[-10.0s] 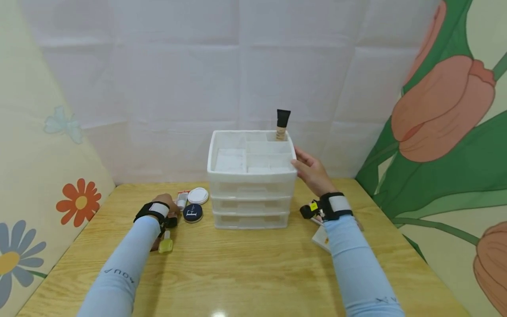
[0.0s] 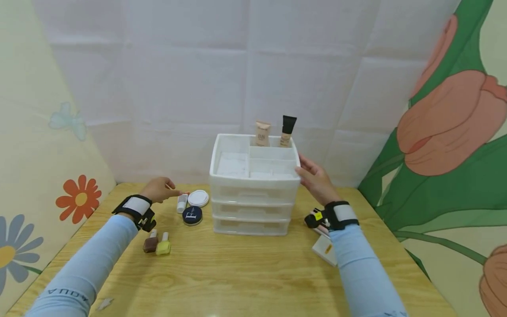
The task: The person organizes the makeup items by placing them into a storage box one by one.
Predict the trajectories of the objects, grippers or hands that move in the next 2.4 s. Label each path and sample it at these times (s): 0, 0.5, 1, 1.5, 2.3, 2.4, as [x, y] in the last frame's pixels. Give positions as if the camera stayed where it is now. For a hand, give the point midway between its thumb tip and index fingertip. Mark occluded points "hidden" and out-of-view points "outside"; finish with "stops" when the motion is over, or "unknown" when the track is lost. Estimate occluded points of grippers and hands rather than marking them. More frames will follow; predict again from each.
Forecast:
left hand: [187, 192] [189, 197] [189, 198] [193, 204] [189, 200] [187, 199]

